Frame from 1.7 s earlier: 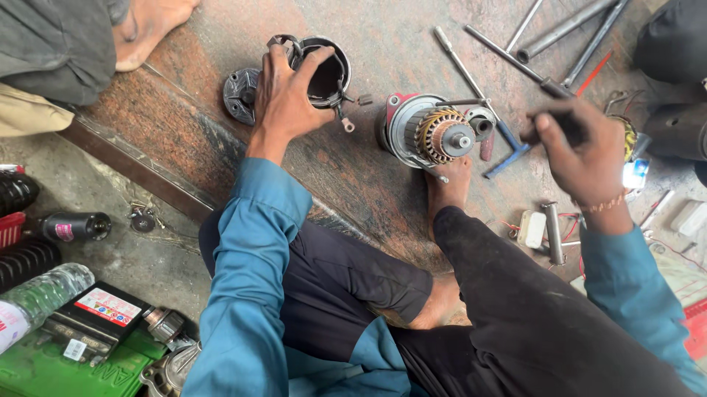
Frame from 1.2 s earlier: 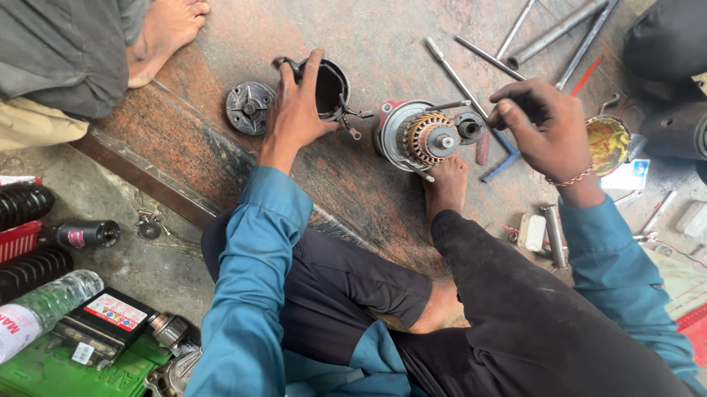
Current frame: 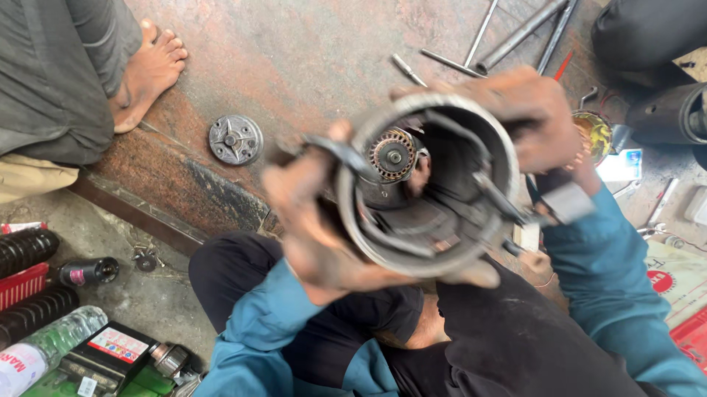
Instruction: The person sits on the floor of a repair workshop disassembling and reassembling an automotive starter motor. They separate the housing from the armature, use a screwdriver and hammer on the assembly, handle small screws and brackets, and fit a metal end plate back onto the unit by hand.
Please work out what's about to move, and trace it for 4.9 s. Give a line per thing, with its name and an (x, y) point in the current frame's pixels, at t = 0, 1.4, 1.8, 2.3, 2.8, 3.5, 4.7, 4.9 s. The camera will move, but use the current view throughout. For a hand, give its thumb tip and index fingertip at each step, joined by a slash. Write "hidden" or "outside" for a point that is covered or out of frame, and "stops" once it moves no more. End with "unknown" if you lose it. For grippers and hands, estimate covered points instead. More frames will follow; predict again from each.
black cylindrical motor housing with brush leads: (425, 185) (398, 152) (387, 149) (391, 151) (389, 147) (383, 147) (390, 152) (390, 153)
left hand: (493, 276)/(341, 138) (444, 198)/(381, 161) (418, 215)/(361, 164) (393, 200)/(319, 142) (368, 214)/(316, 156) (329, 174)/(333, 138) (364, 171)/(356, 153) (363, 169)/(356, 153)
right hand: (466, 172)/(443, 99) (448, 153)/(412, 107) (464, 139)/(444, 102) (483, 192)/(481, 151) (438, 188)/(442, 158) (446, 165)/(461, 145) (453, 146)/(460, 126) (446, 142)/(443, 127)

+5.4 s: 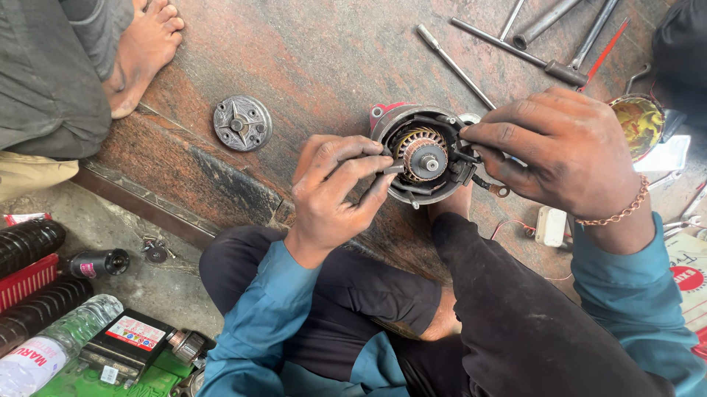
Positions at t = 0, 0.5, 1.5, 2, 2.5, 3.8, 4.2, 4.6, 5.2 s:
black cylindrical motor housing with brush leads: (422, 156) (422, 156) (421, 156) (422, 156) (433, 151) (392, 121) stops
copper armature in red drive housing: (421, 154) (421, 154) (421, 154) (421, 154) (421, 154) (397, 128) stops
left hand: (389, 173)/(386, 159) (395, 172)/(391, 153) (396, 176)/(392, 155) (363, 181)/(360, 147) (231, 117)/(222, 106) (402, 164)/(383, 136) (391, 152)/(375, 143) (394, 155)/(372, 142) (383, 147)/(369, 135)
right hand: (484, 153)/(471, 132) (467, 163)/(453, 140) (468, 167)/(455, 144) (490, 168)/(497, 160) (501, 151)/(502, 143) (411, 158)/(427, 144) (408, 164)/(420, 140) (403, 168)/(423, 138) (407, 166)/(422, 134)

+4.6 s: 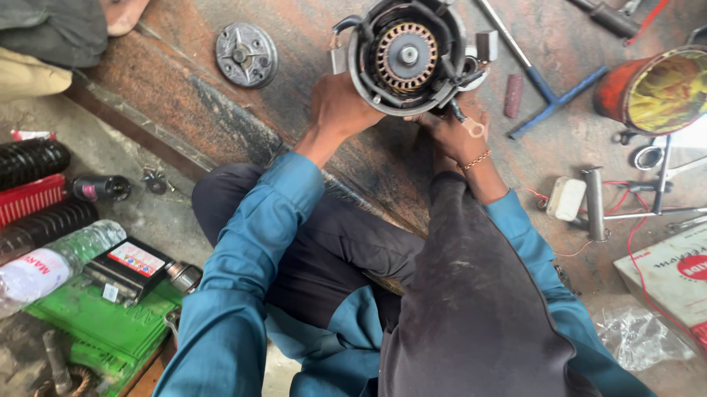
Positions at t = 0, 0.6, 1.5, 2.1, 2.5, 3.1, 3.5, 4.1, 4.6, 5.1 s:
black cylindrical motor housing with brush leads: (405, 57) (399, 58) (395, 50) (392, 44) (396, 43) (395, 40) (398, 39) (394, 36) (396, 34) (397, 30)
copper armature in red drive housing: (405, 58) (398, 57) (396, 50) (393, 43) (395, 40) (395, 37) (396, 36) (394, 32) stops
left hand: (401, 97)/(379, 82) (390, 86)/(376, 73) (407, 112)/(399, 81) (404, 88)/(397, 56) (398, 75)/(389, 48) (403, 93)/(389, 52) (403, 101)/(385, 51) (395, 100)/(387, 46) (401, 96)/(376, 26) (400, 95)/(382, 33)
right hand: (411, 116)/(436, 85) (415, 113)/(435, 78) (460, 83)/(466, 63) (433, 114)/(451, 71) (443, 96)/(445, 85) (438, 93)/(438, 81) (448, 81)/(445, 75) (453, 85)/(453, 75) (413, 121)/(438, 89) (411, 118)/(444, 98)

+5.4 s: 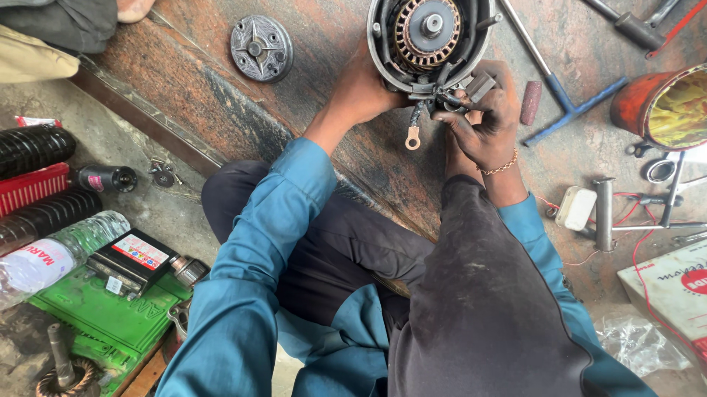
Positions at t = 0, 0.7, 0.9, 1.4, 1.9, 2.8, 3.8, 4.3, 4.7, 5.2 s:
small dark round metal cap: (166, 179) (166, 179) (166, 179) (166, 179) (210, 161) (309, 124) (371, 94) stops
left hand: (421, 98)/(404, 28) (404, 106)/(375, 16) (319, 137)/(295, 96) (157, 220)/(147, 206) (157, 193)/(143, 176) (313, 145)/(312, 131) (158, 207)/(142, 197) (156, 196)/(142, 165) (160, 194)/(157, 174) (171, 199)/(149, 170)
right hand: (431, 118)/(466, 100) (468, 97)/(471, 82) (468, 98)/(469, 90) (468, 88)/(469, 88) (466, 87)/(470, 85) (468, 88)/(469, 86) (462, 85)/(467, 91) stops

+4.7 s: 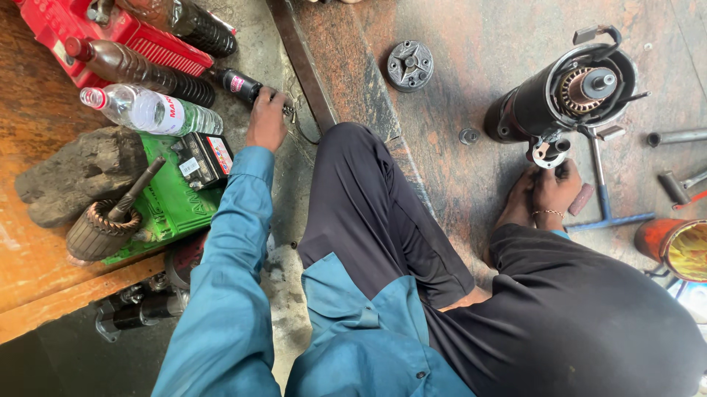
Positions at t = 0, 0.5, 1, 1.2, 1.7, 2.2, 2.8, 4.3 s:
bunch of small screws and nuts: (288, 110) (287, 112) (287, 114) (286, 107) (305, 94) (459, 123) (458, 133) (458, 133)
left hand: (277, 119)/(288, 102) (282, 127)/(288, 95) (291, 123)/(295, 108) (291, 118)/(296, 106) (313, 100)/(315, 91) (459, 126)/(464, 105) (271, 113)/(277, 100) (300, 128)/(291, 111)

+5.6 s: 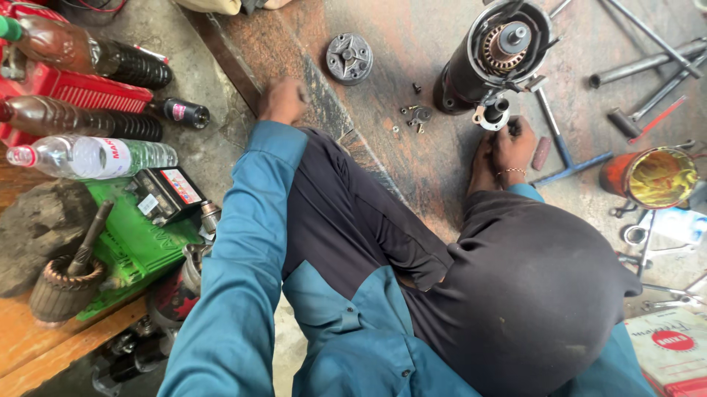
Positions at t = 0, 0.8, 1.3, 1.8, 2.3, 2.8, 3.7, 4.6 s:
ring-shaped brush holder plate: hidden hidden hidden hidden hidden hidden (419, 181) (457, 189)
left hand: (303, 102)/(305, 101) (380, 130)/(373, 116) (398, 127)/(388, 113) (431, 82)/(427, 87) (436, 81)/(421, 73) (421, 57)/(410, 53) (431, 181)/(438, 157) (396, 210)/(444, 164)
right hand: (501, 119)/(502, 122) (501, 118)/(500, 120) outside unknown

